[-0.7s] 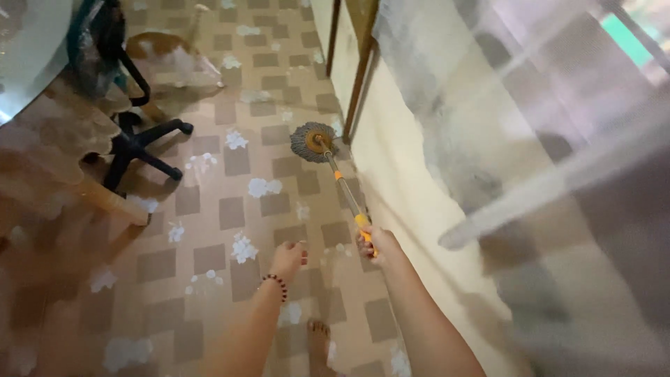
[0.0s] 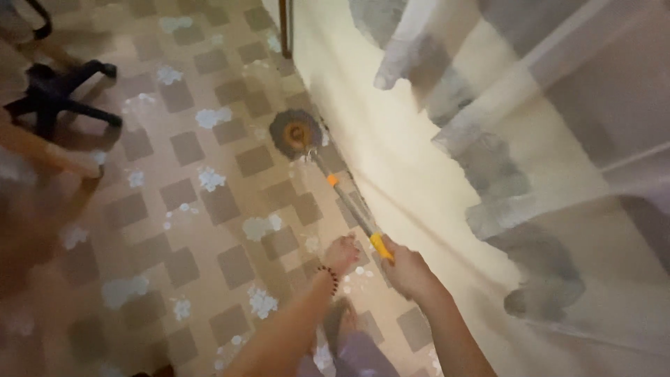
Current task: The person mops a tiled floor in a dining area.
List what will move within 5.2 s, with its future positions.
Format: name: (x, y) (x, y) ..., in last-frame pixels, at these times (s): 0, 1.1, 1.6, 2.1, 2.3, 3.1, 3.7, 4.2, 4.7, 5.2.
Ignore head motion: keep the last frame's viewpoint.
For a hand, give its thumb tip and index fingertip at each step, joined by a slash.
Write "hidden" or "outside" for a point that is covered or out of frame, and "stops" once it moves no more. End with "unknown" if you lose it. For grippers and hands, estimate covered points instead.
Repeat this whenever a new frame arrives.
spin mop with grey head and yellow grip: (333, 180) (469, 349) (364, 326) (287, 315) (277, 371) (172, 310) outside (94, 343) outside outside
left hand: (352, 234)/(356, 246) outside/(514, 362) (417, 335)/(412, 330) (349, 302)/(345, 299) (362, 310)/(354, 318) (245, 280)/(242, 280) (192, 297)/(200, 305) (190, 325)/(172, 325) (306, 343)/(289, 354) outside
right hand: (385, 257)/(383, 233) outside outside outside/(382, 347) outside/(404, 358) (234, 353)/(243, 323) (175, 373)/(188, 350) outside/(176, 361) outside outside

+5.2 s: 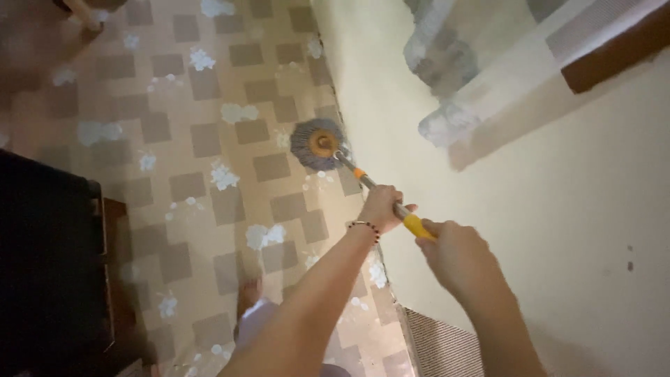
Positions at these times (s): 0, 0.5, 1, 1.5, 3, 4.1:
spin mop with grey head and yellow grip: (358, 174) (301, 228) (164, 290) (271, 298) (220, 374) outside
left hand: (415, 207)/(395, 210) (372, 234)/(369, 233) (251, 247)/(250, 249) (326, 263)/(321, 271) (279, 338)/(274, 338) outside
right hand: (421, 240)/(425, 225) (410, 260)/(430, 258) (251, 277)/(275, 264) (370, 330)/(370, 336) outside outside

